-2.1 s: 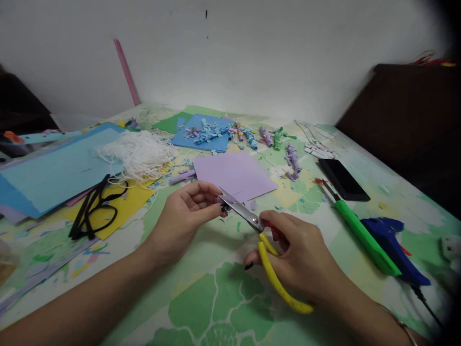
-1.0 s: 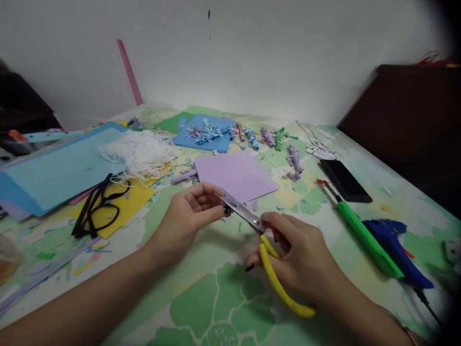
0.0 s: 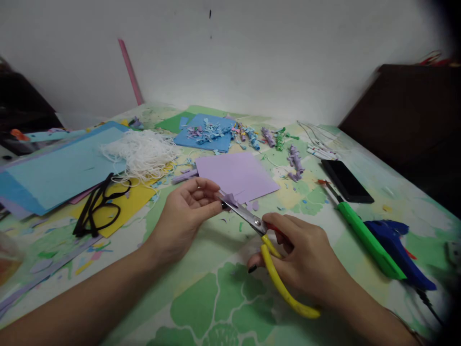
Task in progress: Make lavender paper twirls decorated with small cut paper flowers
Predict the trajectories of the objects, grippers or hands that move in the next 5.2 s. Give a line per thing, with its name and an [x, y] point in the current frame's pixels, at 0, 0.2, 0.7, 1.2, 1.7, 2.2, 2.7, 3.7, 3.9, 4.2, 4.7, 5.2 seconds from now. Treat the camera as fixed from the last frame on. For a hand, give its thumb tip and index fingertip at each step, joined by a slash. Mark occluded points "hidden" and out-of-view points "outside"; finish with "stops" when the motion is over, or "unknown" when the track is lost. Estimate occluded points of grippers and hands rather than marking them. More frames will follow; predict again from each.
left hand: [229, 203]/[217, 189] [229, 202]/[216, 187] [228, 201]/[216, 188] [230, 205]/[222, 194] [231, 207]/[222, 196] [232, 209]/[223, 200] [233, 211]/[221, 201] [229, 204]/[215, 198] stops
right hand: [251, 251]/[260, 230] [251, 251]/[261, 231] [253, 249]/[260, 230] [249, 253]/[261, 237] [244, 260]/[261, 240] [245, 257]/[262, 242] [244, 259]/[263, 244] [244, 259]/[263, 242] [251, 252]/[261, 239] [255, 247]/[261, 231] [255, 247]/[261, 231] [257, 247]/[262, 228]

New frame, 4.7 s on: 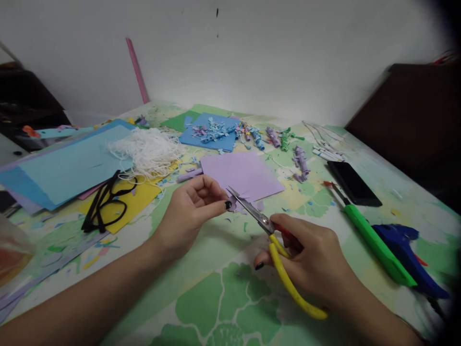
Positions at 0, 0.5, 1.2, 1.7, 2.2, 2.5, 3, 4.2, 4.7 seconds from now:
scissors with yellow and red handles: [274, 236] [275, 237] [274, 236] [299, 204] [309, 214] stops
small lavender paper flower: [232, 205] [229, 200] [227, 199] [236, 207] [251, 230] [255, 235] [256, 237] [250, 227] [252, 227]
small lavender paper flower: hidden hidden hidden hidden hidden hidden hidden [268, 232] [278, 235]
left hand: [234, 203]/[221, 196] [230, 201]/[220, 195] [230, 199]/[220, 191] [237, 206]/[234, 202] [256, 230]/[249, 223] [260, 234]/[253, 229] [261, 237]/[256, 231] [257, 231]/[250, 222] [254, 226]/[247, 226]
right hand: [261, 248]/[267, 232] [262, 248]/[268, 229] [261, 246]/[269, 228] [302, 212]/[302, 203] [262, 234]/[261, 237] [263, 239]/[259, 241] [263, 240]/[260, 243] [269, 235]/[267, 238] [273, 207]/[272, 210]

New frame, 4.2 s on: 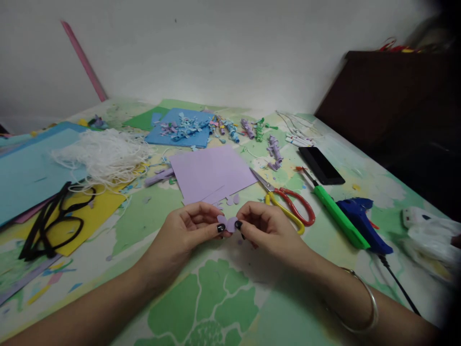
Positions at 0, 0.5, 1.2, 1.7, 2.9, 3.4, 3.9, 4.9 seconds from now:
blue hot glue gun: [362, 220] [362, 220] [362, 220] [362, 220] [388, 210] outside outside outside
small lavender paper flower: [223, 222] [226, 221] [219, 209] [228, 225] [235, 253] [236, 270] stops
small lavender paper flower: [232, 225] [242, 226] [257, 228] [234, 289] [239, 286] [239, 286] [233, 316] [232, 311]
left hand: [227, 225]/[221, 217] [225, 221]/[219, 221] [217, 214]/[210, 211] [228, 232]/[226, 227] [236, 259]/[233, 260] outside outside outside
right hand: [240, 227]/[239, 230] [247, 199]/[247, 202] [266, 229]/[264, 244] [245, 301]/[242, 303] [384, 224]/[386, 217] outside outside outside

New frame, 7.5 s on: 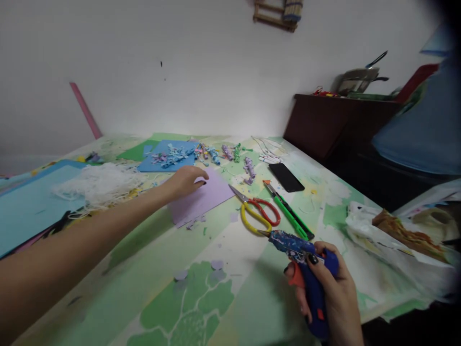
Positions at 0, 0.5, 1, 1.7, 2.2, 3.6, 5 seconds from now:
blue hot glue gun: [304, 258] hidden hidden [311, 261] [262, 276] [218, 282] [219, 286]
lavender paper twirl on white string: hidden hidden [256, 176] [253, 240] [241, 242] [227, 245] [224, 246]
left hand: [205, 182]/[209, 182] [237, 173]/[237, 170] [258, 167]/[258, 168] [215, 239]/[216, 242] [196, 251]/[202, 255] [185, 254]/[190, 258] [182, 261]/[185, 262]

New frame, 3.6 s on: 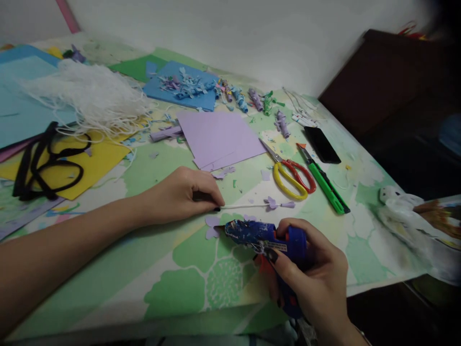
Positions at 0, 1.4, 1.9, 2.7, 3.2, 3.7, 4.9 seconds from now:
blue hot glue gun: [268, 240] [269, 244] [266, 245] [264, 246] [263, 247] [264, 255] [266, 253]
left hand: [218, 203]/[223, 208] [215, 210]/[218, 212] [214, 212]/[218, 211] stops
right hand: [269, 247]/[276, 235] [270, 256]/[278, 241] [268, 257]/[273, 242] [269, 260]/[272, 244] [268, 260]/[269, 247] [269, 265]/[270, 258] [267, 267]/[271, 248]

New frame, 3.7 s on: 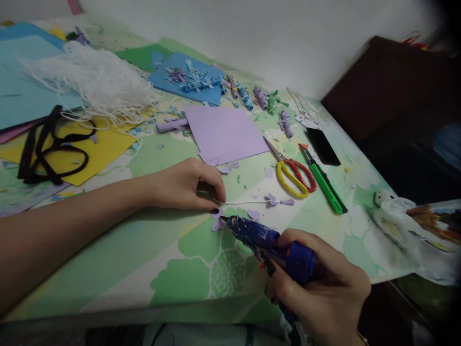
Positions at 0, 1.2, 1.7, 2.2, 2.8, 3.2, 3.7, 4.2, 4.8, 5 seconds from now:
blue hot glue gun: [271, 246] [272, 245] [273, 245] [269, 239] [365, 239] [371, 225] [361, 232] stops
lavender paper twirl on white string: [272, 200] [271, 200] [271, 201] [270, 200] [274, 200] [276, 201] [278, 200] [273, 202] [249, 210] [245, 214]
left hand: [218, 205]/[223, 206] [216, 205]/[223, 206] [216, 206]/[223, 206] [216, 204]/[223, 206] [217, 204]/[222, 207] [221, 203]/[221, 207] [222, 195]/[224, 202] [217, 202]/[230, 207] [189, 197]/[176, 208] [193, 199]/[179, 210]
right hand: [275, 256]/[276, 249] [272, 258]/[277, 240] [272, 257]/[277, 237] [271, 255]/[276, 238] [353, 250]/[383, 237] [364, 238]/[376, 213] [300, 208]/[287, 195] [285, 203]/[278, 206] [266, 214]/[260, 218] [260, 215]/[254, 219]

